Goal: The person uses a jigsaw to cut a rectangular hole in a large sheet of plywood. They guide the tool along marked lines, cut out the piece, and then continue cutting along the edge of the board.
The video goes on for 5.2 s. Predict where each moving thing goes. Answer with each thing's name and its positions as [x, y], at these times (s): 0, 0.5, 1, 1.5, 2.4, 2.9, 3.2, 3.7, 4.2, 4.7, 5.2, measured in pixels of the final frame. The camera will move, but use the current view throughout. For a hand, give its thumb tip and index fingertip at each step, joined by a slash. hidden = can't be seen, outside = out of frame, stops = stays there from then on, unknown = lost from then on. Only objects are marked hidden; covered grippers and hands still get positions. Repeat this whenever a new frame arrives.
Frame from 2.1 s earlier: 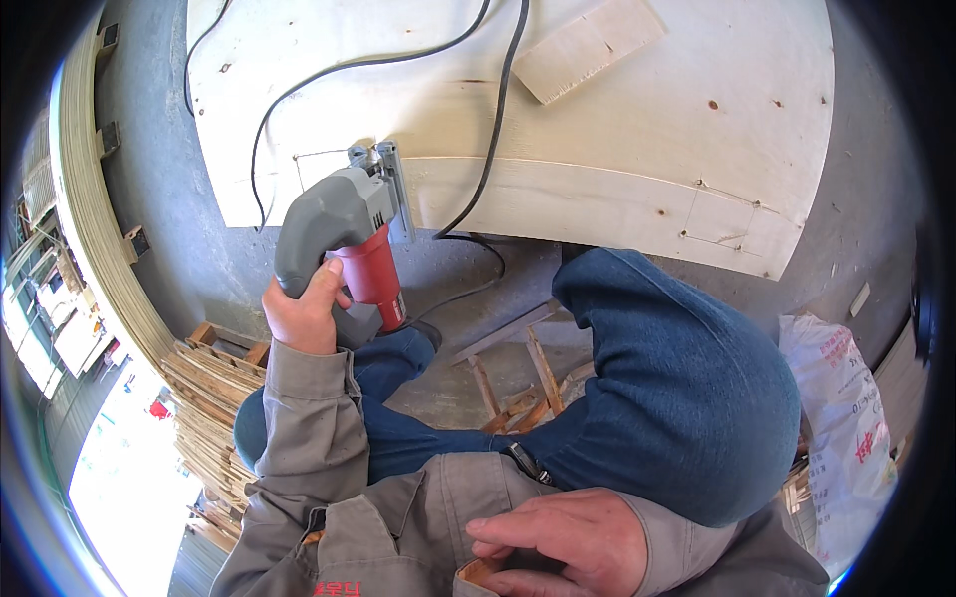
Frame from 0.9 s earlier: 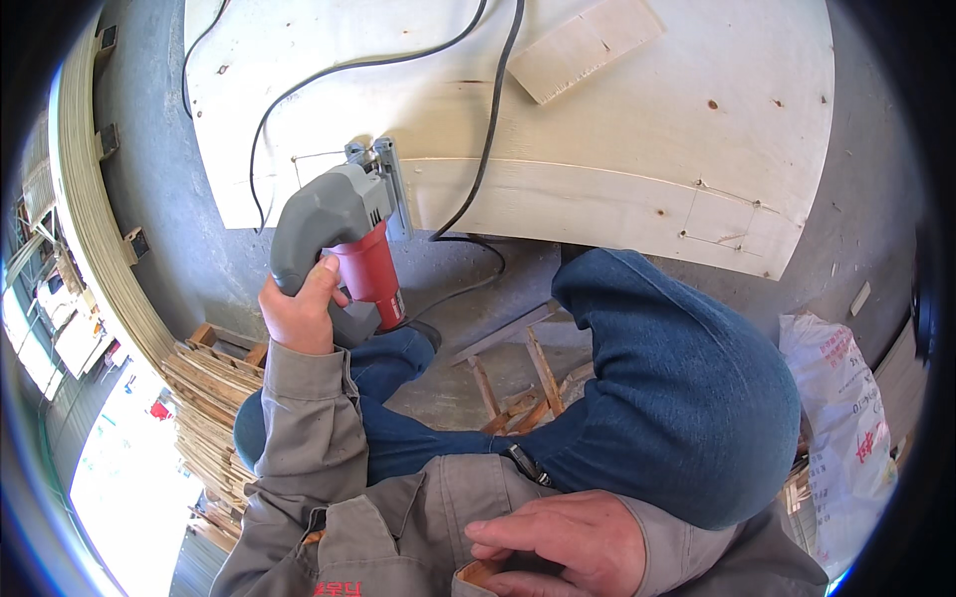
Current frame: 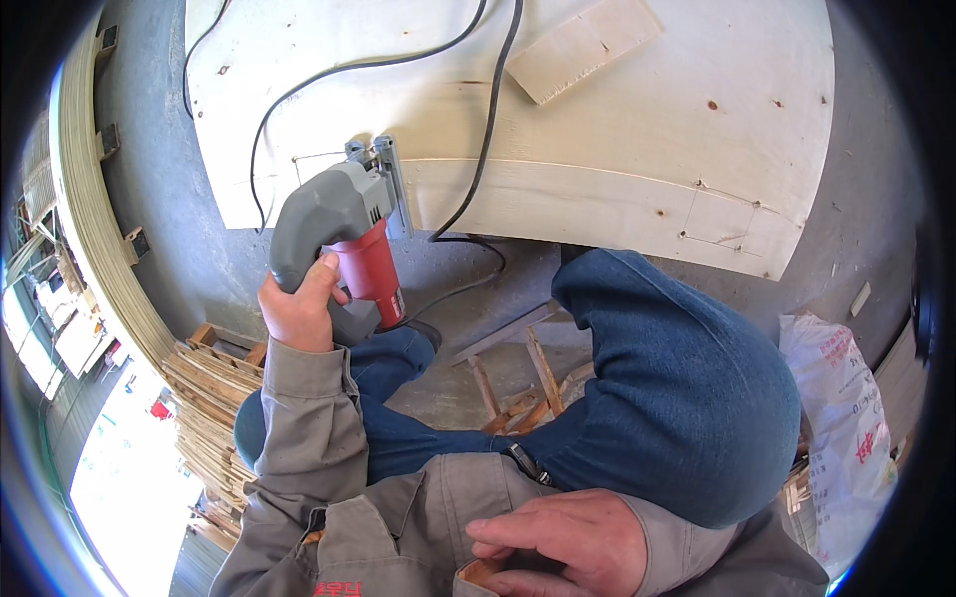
red and gray jigsaw: [342, 234] [342, 232] [340, 228] [338, 233] [346, 234] [349, 234] [349, 231] [336, 284] [331, 288] [318, 284] [321, 317]
left hand: [328, 254]/[327, 250] [327, 252]/[325, 249] [325, 248]/[323, 238] [326, 244]/[324, 238] [339, 226]/[325, 221] [362, 236]/[346, 229] [366, 246]/[334, 224] [276, 335]/[272, 303] [213, 396]/[216, 367] [197, 423]/[200, 387] [201, 401]/[211, 364]
right hand: [495, 588]/[477, 535] [494, 587]/[480, 536] [495, 587]/[480, 536] [491, 589]/[474, 543] [478, 520]/[479, 469] [467, 457]/[465, 417] [459, 431]/[458, 392] [386, 328]/[426, 246] [337, 284]/[400, 205] [320, 263]/[335, 230] [329, 298]/[329, 259]

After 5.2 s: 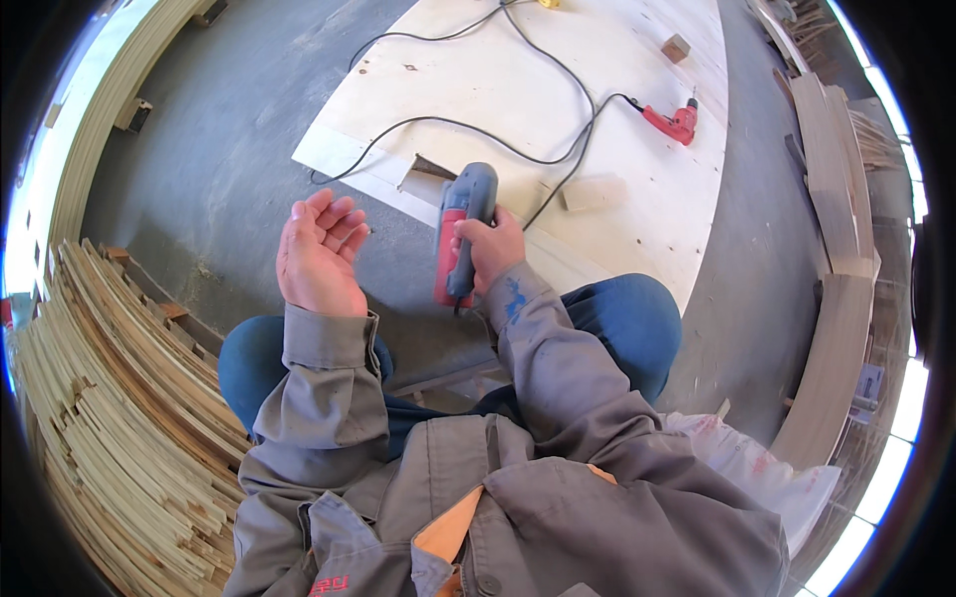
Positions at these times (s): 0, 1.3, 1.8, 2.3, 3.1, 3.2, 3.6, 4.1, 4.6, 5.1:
red and gray jigsaw: [466, 227] [600, 332] [620, 353] [621, 355] [655, 333] [661, 342] [671, 388] [673, 400] [684, 382] [678, 374]
left hand: [294, 206]/[327, 195] [437, 257]/[428, 242] [570, 257]/[563, 239] [515, 365]/[513, 359] [502, 450]/[501, 450] [512, 459]/[510, 458] [540, 436]/[536, 424] [568, 442]/[563, 427] [598, 434]/[597, 428] [602, 434]/[601, 427]
right hand: [460, 227]/[464, 210] [573, 356]/[575, 317] [601, 374]/[610, 341] [605, 374]/[613, 344] [641, 378]/[656, 349] [645, 385]/[659, 358] [651, 408]/[660, 389] [664, 410]/[670, 399] [681, 400]/[685, 392] [673, 394]/[677, 385]

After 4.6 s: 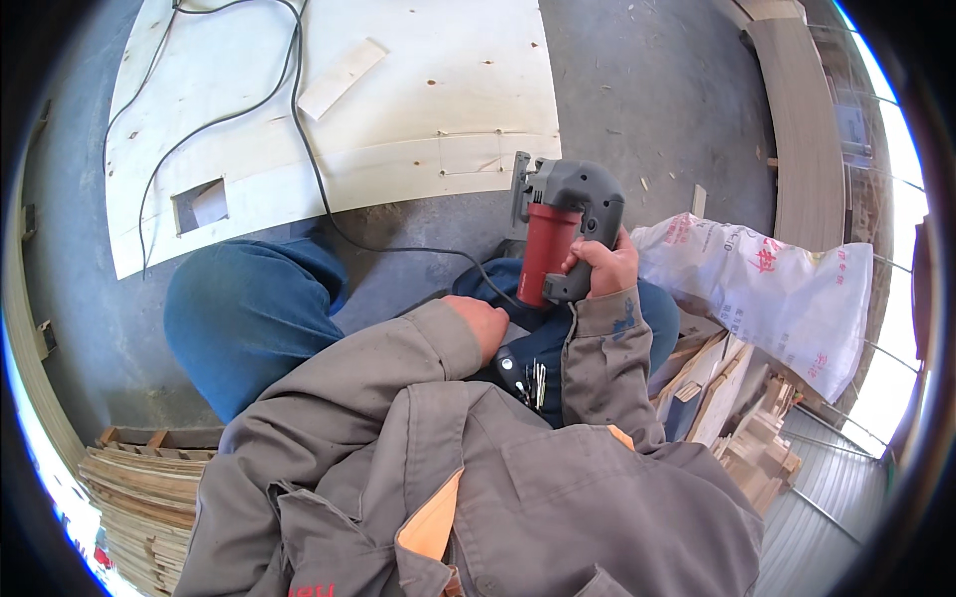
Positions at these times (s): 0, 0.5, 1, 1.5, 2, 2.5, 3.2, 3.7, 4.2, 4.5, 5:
red and gray jigsaw: [563, 221] [550, 216] [541, 211] [533, 208] [521, 204] stops
left hand: [484, 340]/[486, 329] [494, 335]/[494, 323] [501, 336]/[494, 320] [503, 335]/[494, 319] [506, 339]/[498, 321] [535, 329]/[541, 305] [544, 304]/[539, 267] [547, 273]/[534, 246] [538, 286]/[526, 256] [542, 273]/[532, 246] [537, 273]/[530, 245]
right hand: [581, 243]/[585, 228] [565, 239]/[569, 224] [554, 234]/[559, 219] [543, 228]/[548, 214] [525, 203]/[534, 213] [528, 191]/[534, 206] [533, 205]/[536, 211] stops

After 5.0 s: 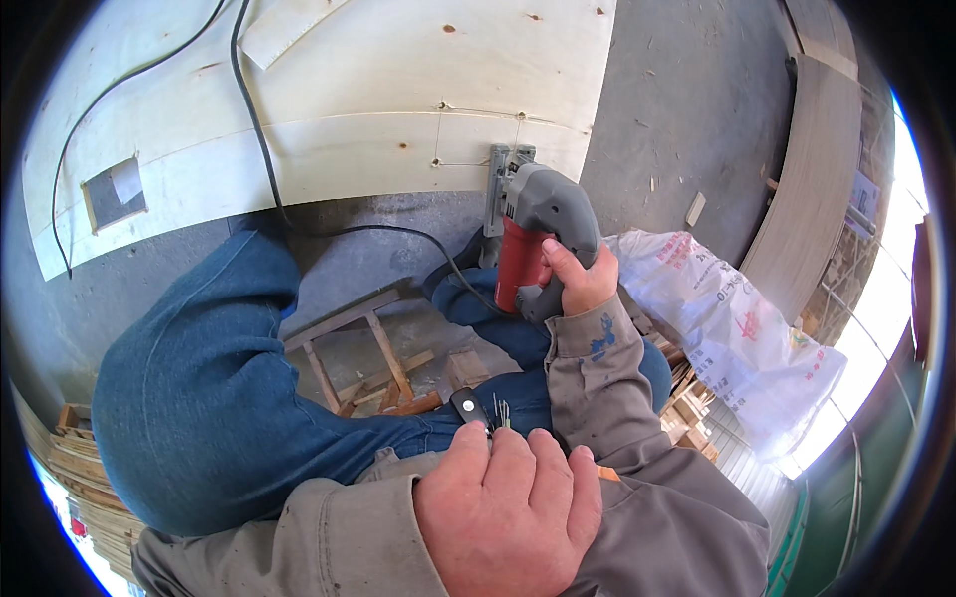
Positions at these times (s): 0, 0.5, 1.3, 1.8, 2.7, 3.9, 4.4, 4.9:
red and gray jigsaw: [539, 230] [542, 228] [541, 224] [542, 222] [545, 217] [546, 211] [547, 206] [549, 203]
left hand: [575, 495]/[578, 460] [579, 485]/[575, 453] [585, 483]/[576, 452] [589, 482]/[578, 450] [583, 473]/[570, 445] [582, 470]/[571, 438] [568, 468]/[558, 439] [577, 475]/[577, 433]
right hand: [548, 244]/[550, 241] [551, 244]/[552, 240] [551, 240]/[552, 237] [553, 236]/[554, 234] [556, 230]/[556, 228] [558, 224]/[557, 218] [559, 218]/[558, 216] [561, 214]/[558, 212]

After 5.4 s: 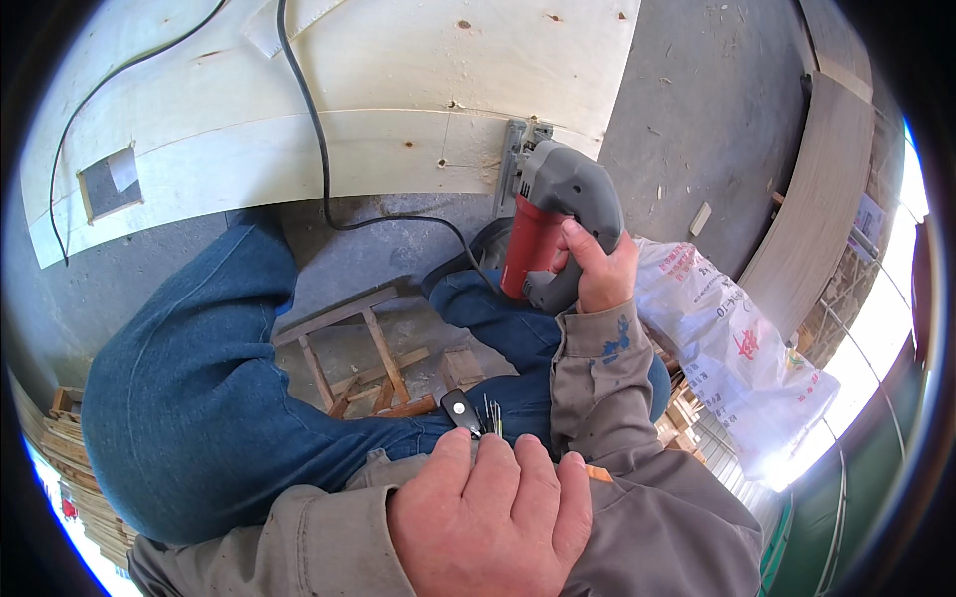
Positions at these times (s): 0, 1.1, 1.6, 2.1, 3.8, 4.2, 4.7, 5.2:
red and gray jigsaw: [560, 210] [562, 203] [561, 200] [561, 197] stops
left hand: [569, 498]/[573, 460] [571, 497]/[575, 456] [572, 494]/[575, 453] [564, 496]/[574, 452] [548, 496]/[565, 457] [532, 499]/[549, 456] [498, 428]/[494, 417] [497, 411]/[496, 395]
right hand: [568, 223]/[569, 221] [571, 215]/[572, 212] [572, 211]/[573, 208] [574, 208]/[573, 207] [574, 194]/[572, 195] [572, 194]/[571, 197] [569, 181]/[571, 189] [571, 182]/[574, 188]

